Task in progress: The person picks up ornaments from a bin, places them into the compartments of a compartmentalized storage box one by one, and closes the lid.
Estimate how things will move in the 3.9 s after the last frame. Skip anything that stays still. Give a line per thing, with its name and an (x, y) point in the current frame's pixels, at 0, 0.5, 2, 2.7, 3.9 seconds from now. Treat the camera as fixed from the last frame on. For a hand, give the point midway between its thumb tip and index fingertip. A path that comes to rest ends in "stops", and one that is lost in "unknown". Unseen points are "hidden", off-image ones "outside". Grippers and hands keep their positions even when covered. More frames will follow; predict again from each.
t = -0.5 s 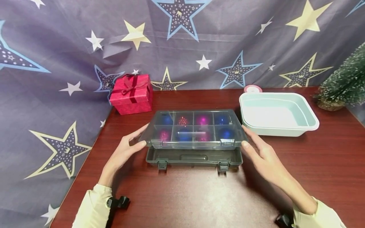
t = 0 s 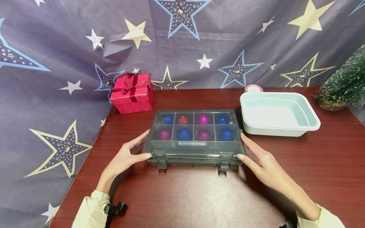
left hand: (148, 142) (149, 145) (151, 150) stops
right hand: (236, 144) (234, 149) (231, 154) stops

